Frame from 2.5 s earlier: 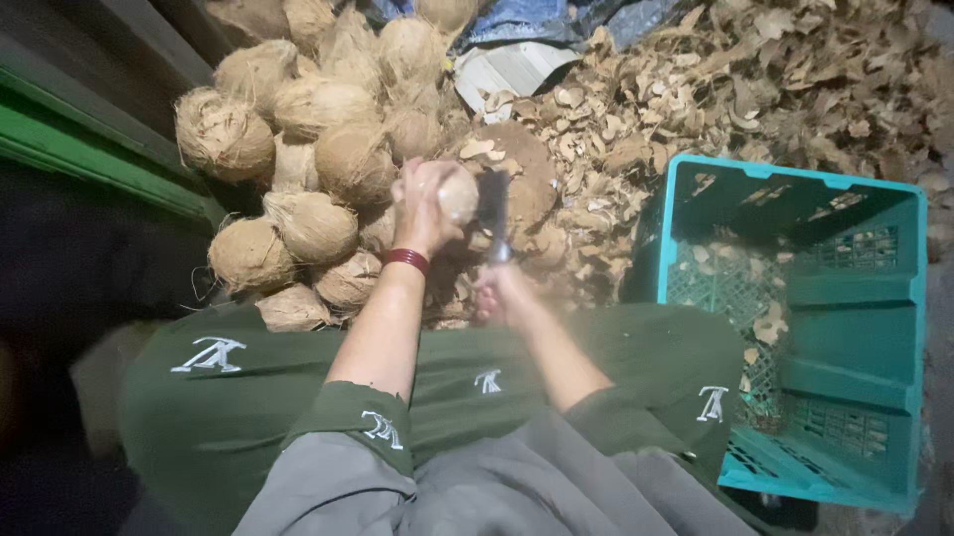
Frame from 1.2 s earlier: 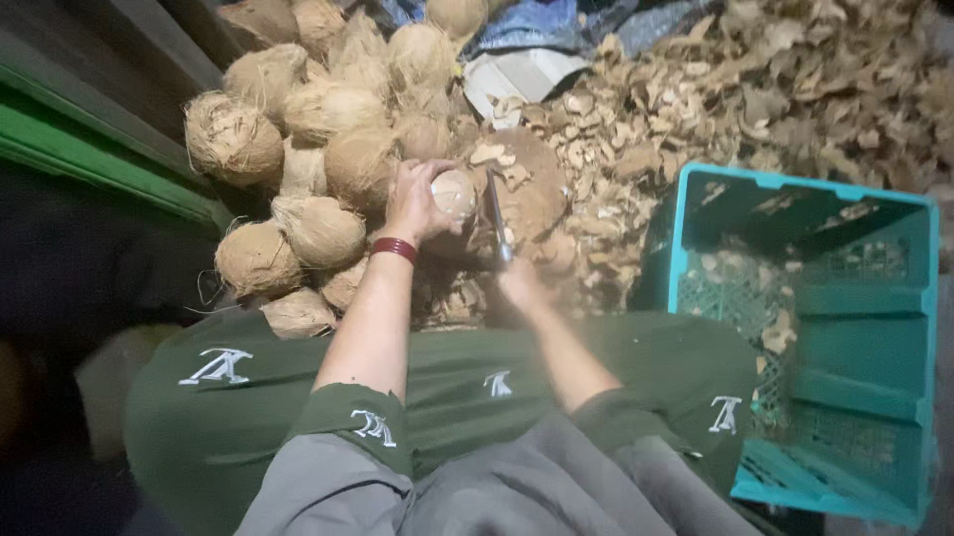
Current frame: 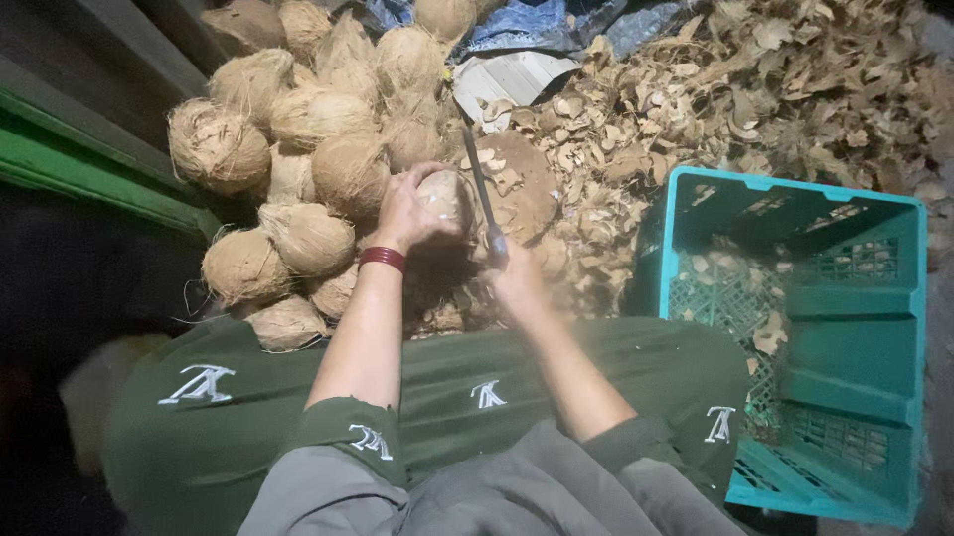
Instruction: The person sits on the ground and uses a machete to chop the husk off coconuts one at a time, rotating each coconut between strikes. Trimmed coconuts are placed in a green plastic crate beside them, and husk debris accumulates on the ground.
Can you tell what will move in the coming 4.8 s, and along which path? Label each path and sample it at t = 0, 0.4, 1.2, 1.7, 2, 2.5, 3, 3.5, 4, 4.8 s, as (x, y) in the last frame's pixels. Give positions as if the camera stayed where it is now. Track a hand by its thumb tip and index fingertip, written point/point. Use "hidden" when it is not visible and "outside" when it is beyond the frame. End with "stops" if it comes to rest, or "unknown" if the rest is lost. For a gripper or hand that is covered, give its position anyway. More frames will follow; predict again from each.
machete: (483, 197) (489, 216) (482, 217) (516, 208) (481, 176) (486, 200) (464, 200) (482, 210) (479, 161) (483, 215)
left hand: (456, 230)/(439, 168) (456, 239)/(446, 171) (453, 229)/(438, 166) (459, 239)/(450, 176) (463, 228)/(451, 169) (450, 225)/(418, 163) (454, 231)/(438, 171) (459, 237)/(432, 170) stops

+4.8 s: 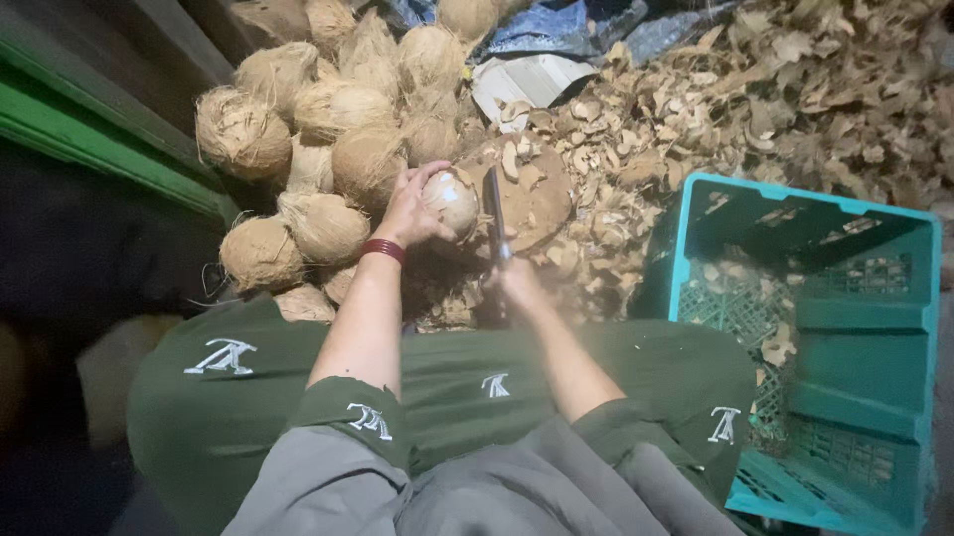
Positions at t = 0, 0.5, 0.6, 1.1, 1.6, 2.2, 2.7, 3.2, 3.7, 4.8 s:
machete: (496, 216) (472, 184) (507, 200) (522, 158) (518, 181) (517, 222) (509, 196) (481, 228) (500, 179) (499, 217)
trimmed coconut with white patches: (446, 204) (457, 200) (466, 199) (473, 202) (472, 199) (443, 196) (457, 199) (431, 225) (457, 202) (442, 210)
left hand: (457, 238)/(448, 163) (479, 227)/(457, 157) (479, 218)/(478, 158) (481, 227)/(481, 170) (486, 229)/(484, 175) (472, 223)/(429, 163) (479, 238)/(445, 158) (462, 241)/(416, 179) (480, 244)/(459, 169) (457, 248)/(440, 172)
right hand: (492, 275)/(491, 275) (508, 264)/(502, 250) (510, 265)/(506, 258) (512, 264)/(510, 251) (509, 273)/(514, 265) (507, 281)/(504, 277) (504, 274)/(506, 263) (496, 295)/(492, 297) (496, 276)/(501, 267) (492, 289)/(494, 285)

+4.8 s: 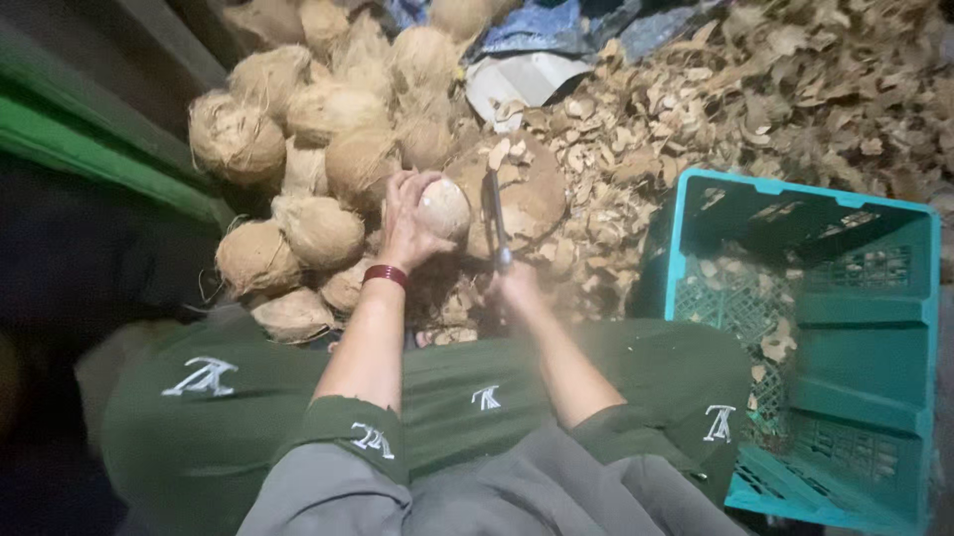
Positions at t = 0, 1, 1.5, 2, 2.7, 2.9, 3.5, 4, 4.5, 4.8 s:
machete: (495, 216) (479, 195) (494, 216) (486, 222) (466, 197) (506, 203) (486, 189) (491, 200) (494, 180) (491, 215)
left hand: (453, 248)/(434, 172) (456, 242)/(451, 176) (468, 241)/(433, 168) (457, 235)/(424, 163) (465, 219)/(434, 165) (473, 235)/(448, 172) (461, 225)/(453, 178) (467, 250)/(447, 188) (462, 225)/(446, 183) (459, 237)/(433, 179)
right hand: (490, 288)/(492, 284) (483, 276)/(486, 241) (488, 290)/(491, 279) (489, 285)/(488, 287) (494, 269)/(494, 238) (497, 272)/(495, 261) (496, 276)/(496, 257) (478, 287)/(485, 277) (488, 275)/(490, 267) (489, 281)/(489, 284)

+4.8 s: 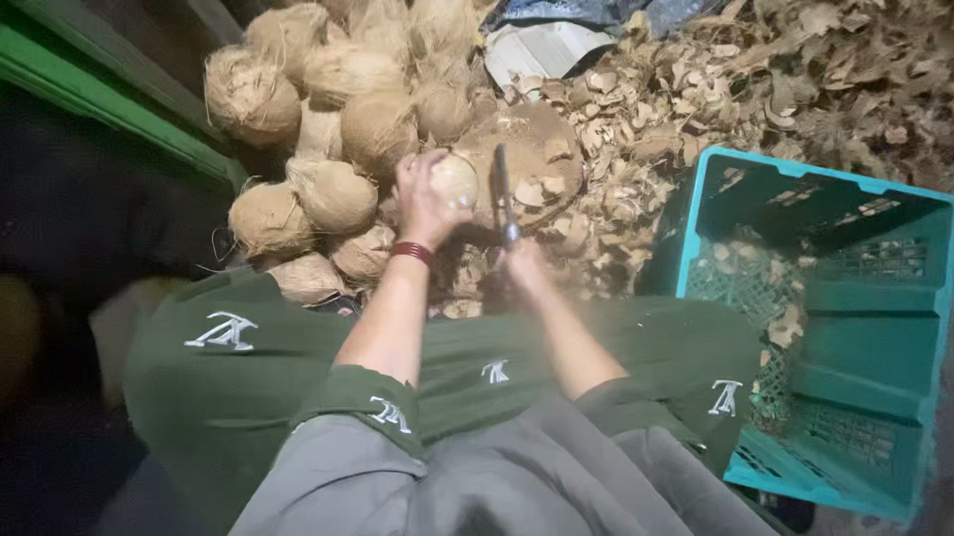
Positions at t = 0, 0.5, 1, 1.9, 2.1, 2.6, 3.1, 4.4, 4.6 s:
machete: (504, 191) (516, 160) (512, 175) (500, 164) (501, 185) (506, 191) (512, 199) (510, 179) (510, 186)
trimmed coconut with white patches: (446, 183) (465, 181) (463, 179) (450, 185) (456, 187) (458, 172) (461, 182) (441, 152) (452, 152)
left hand: (471, 212)/(448, 151) (477, 221)/(470, 147) (476, 205)/(467, 141) (470, 231)/(451, 155) (476, 219)/(463, 155) (483, 213)/(455, 139) (486, 218)/(469, 151) (413, 161)/(426, 147) (407, 154)/(438, 140)
right hand: (499, 258)/(499, 261) (509, 245)/(509, 244) (498, 256)/(503, 249) (497, 251)/(499, 239) (501, 251)/(499, 250) (504, 257)/(505, 256) (508, 263)/(508, 263) (522, 245)/(519, 236) (519, 247)/(519, 242)

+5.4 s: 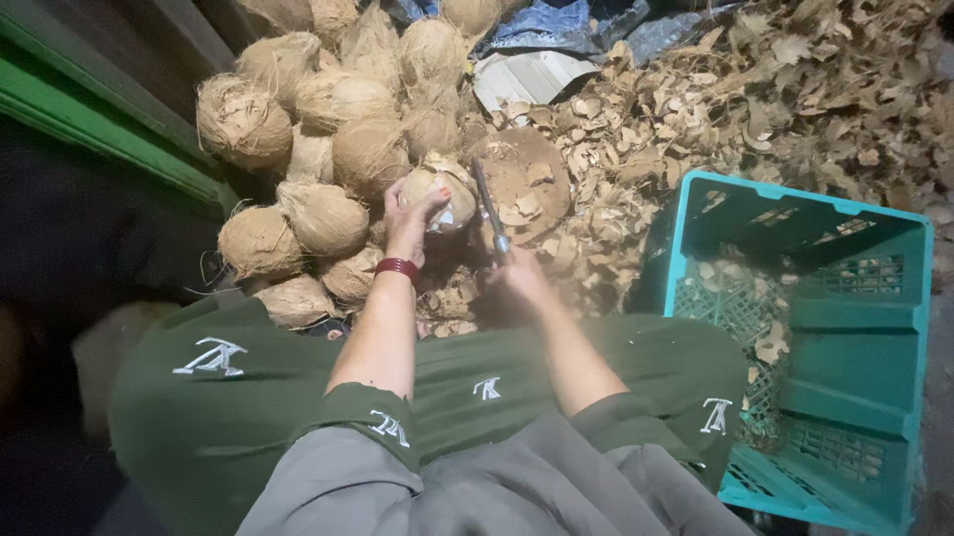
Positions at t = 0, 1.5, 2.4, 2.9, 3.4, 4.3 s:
machete: (487, 203) (483, 197) (482, 211) (505, 198) (497, 186) (506, 215)
trimmed coconut with white patches: (440, 197) (298, 103) (295, 113) stops
tan oval coconut: (325, 217) (325, 217) (329, 219) (404, 197) (435, 185) (444, 196)
left hand: (443, 194)/(406, 177) (355, 106)/(323, 86) (377, 230)/(321, 189) (428, 206)/(391, 160) (435, 161)/(397, 164) (465, 192)/(417, 162)

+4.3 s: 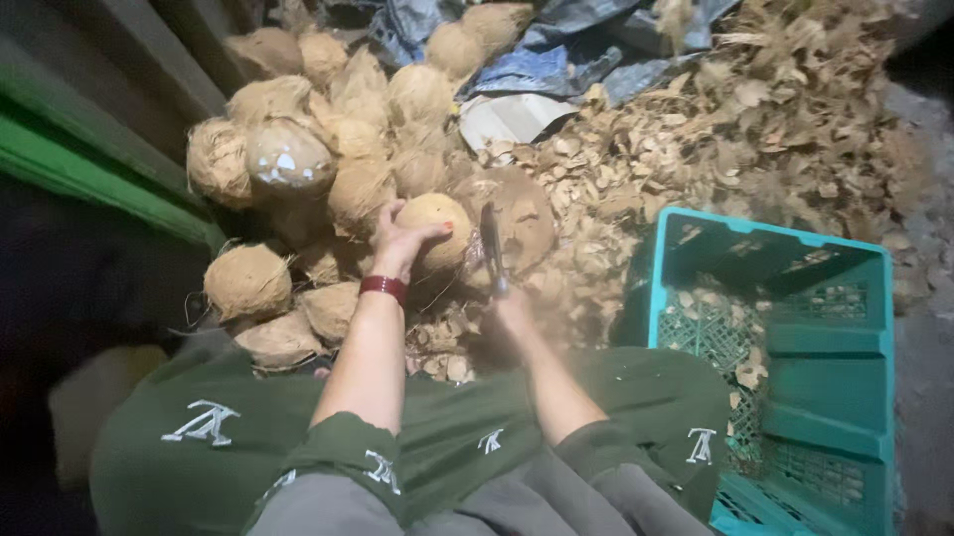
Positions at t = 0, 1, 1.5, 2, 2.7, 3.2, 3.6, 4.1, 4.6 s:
machete: (492, 247) (531, 152) (536, 157) (465, 239) (482, 230) (468, 214) (475, 248) (477, 240) (490, 213)
tan oval coconut: (432, 231) (442, 231) (443, 231) (420, 232) (425, 232) (421, 229) (424, 184) (422, 222) (436, 223)
left hand: (452, 226)/(405, 197) (460, 253)/(432, 191) (456, 254)/(445, 191) (449, 247)/(402, 194) (442, 252)/(395, 191) (438, 256)/(414, 199) (442, 206)/(391, 152) (444, 248)/(408, 182) (454, 256)/(428, 181)
right hand: (488, 296)/(485, 281) (495, 261)/(500, 250) (488, 274)/(500, 273) (481, 300)/(477, 277) (486, 298)/(481, 291) (476, 290)/(475, 284) (486, 297)/(484, 296) (475, 303)/(477, 291) (490, 279)/(488, 280)

